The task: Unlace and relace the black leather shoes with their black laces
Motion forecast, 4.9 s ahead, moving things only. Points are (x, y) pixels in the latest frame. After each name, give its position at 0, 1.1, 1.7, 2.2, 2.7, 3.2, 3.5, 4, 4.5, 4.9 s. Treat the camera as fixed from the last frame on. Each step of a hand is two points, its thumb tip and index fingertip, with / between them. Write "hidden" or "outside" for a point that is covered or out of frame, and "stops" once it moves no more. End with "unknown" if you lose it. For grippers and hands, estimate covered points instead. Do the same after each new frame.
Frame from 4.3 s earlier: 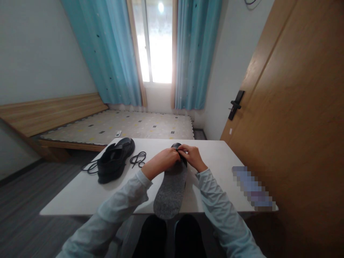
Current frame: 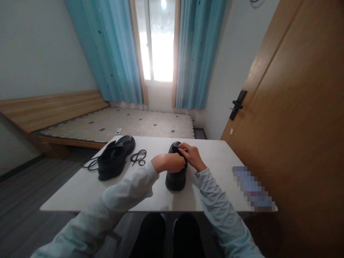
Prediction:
black shoelace: (139, 158) (139, 158) (139, 158) (139, 158) (139, 158) (141, 160) (141, 160) (145, 152) (150, 158) (155, 156)
right hand: (179, 149)/(177, 149) (179, 149)/(177, 148) (181, 154)/(174, 153) (181, 157)/(175, 159) (182, 153)/(175, 154) (183, 151)/(176, 152) (183, 151)/(177, 151) (182, 150)/(177, 150) (177, 147)/(178, 138) (178, 146)/(177, 144)

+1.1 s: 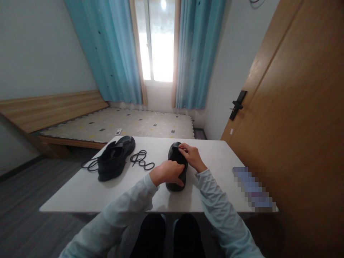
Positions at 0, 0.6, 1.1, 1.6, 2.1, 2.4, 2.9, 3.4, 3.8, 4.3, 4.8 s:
black shoelace: (141, 159) (141, 159) (141, 159) (141, 159) (142, 161) (141, 161) (146, 154) (152, 159) (156, 157) (163, 153) (155, 155)
left hand: (182, 185)/(180, 172) (182, 184)/(182, 172) (165, 154)/(167, 154) (138, 152)/(141, 151) (140, 152)/(140, 151) (141, 149)/(142, 149) (156, 136)/(155, 135) (173, 144)/(172, 141) (172, 146)/(171, 143) (174, 152)/(174, 151) (167, 149)/(167, 149)
right hand: (179, 149)/(177, 148) (182, 155)/(175, 153) (181, 158)/(175, 159) (182, 154)/(175, 155) (183, 152)/(177, 152) (184, 151)/(177, 152) (183, 150)/(177, 151) (178, 148)/(178, 139) (179, 147)/(177, 144) (174, 150)/(174, 147) (171, 155)/(170, 149)

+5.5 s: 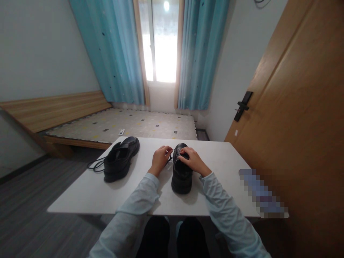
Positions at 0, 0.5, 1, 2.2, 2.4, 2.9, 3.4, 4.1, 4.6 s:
black shoelace: (170, 158) (171, 158) (172, 157) (174, 153) (175, 153) (185, 148) (189, 148) (160, 166) (160, 166)
left hand: (172, 151)/(173, 152) (174, 151)/(175, 152) (174, 151)/(176, 150) (177, 150)/(178, 147) (178, 151)/(181, 147) (181, 154)/(184, 149) (185, 150)/(184, 151) (190, 151)/(190, 153) (189, 150)/(189, 150)
right hand: (179, 157)/(180, 155) (179, 155)/(180, 152) (181, 152)/(178, 150) (182, 150)/(180, 151) (186, 148)/(184, 150) (189, 145)/(188, 147) (187, 150)/(190, 146) (197, 152)/(195, 148) (197, 152)/(195, 148)

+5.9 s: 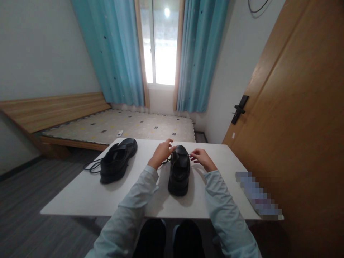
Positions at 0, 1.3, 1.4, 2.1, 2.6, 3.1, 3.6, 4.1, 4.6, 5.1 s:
black shoelace: (167, 161) (193, 154) (193, 154) (190, 155) (176, 156) (179, 147) (177, 151) stops
left hand: (175, 148)/(174, 144) (167, 153)/(168, 147) (166, 150)/(166, 143) (156, 140)/(156, 140) (176, 155)/(176, 153) (170, 148)/(168, 144) (160, 142)/(158, 138) (177, 155)/(177, 155) (179, 155)/(178, 156) (180, 156)/(179, 157)
right hand: (191, 155)/(192, 156) (247, 152)/(242, 151) (250, 155)/(247, 154) (246, 146)/(247, 149) (179, 154)/(179, 154) (188, 146)/(189, 147) (183, 150)/(184, 151) (180, 152)/(179, 151) stops

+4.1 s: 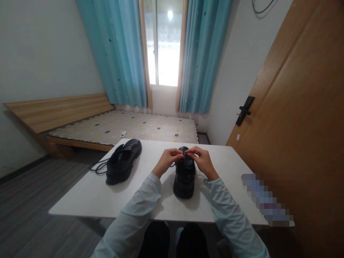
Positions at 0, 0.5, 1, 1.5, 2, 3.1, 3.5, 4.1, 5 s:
black shoelace: (184, 154) (185, 155) (185, 155) (179, 157) (187, 136) (194, 127) (197, 120) (196, 122) (173, 153)
left hand: (185, 156)/(184, 156) (187, 156)/(185, 158) (187, 158)/(186, 159) (182, 148)/(179, 150) (190, 118)/(186, 120) (199, 90)/(197, 92) (203, 75)/(201, 79) (205, 80)/(203, 82) (167, 129)/(165, 129)
right hand: (187, 153)/(186, 153) (186, 154)/(185, 152) (185, 154)/(184, 153) (184, 161)/(185, 150) (187, 158)/(188, 150) (199, 146)/(197, 142) (184, 159)/(193, 142) (188, 159)/(195, 144) (192, 157)/(187, 153)

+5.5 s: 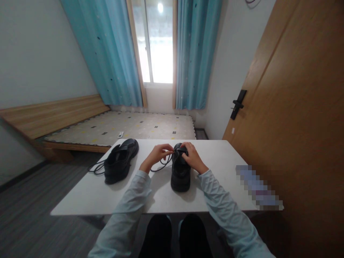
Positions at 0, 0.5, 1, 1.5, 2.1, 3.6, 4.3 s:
black shoelace: (165, 162) (164, 163) (167, 162) (167, 163) (167, 162) (195, 146) (192, 150)
left hand: (174, 152)/(173, 152) (171, 153)/(172, 152) (172, 152)/(173, 152) (172, 154)/(175, 153) (169, 155)/(173, 151) (179, 157)/(184, 154) (178, 157)/(186, 155)
right hand: (184, 153)/(178, 147) (180, 155)/(175, 151) (178, 154)/(175, 152) (178, 155)/(178, 155) (180, 152)/(180, 154) (225, 131)/(225, 134) (197, 149)/(193, 149)

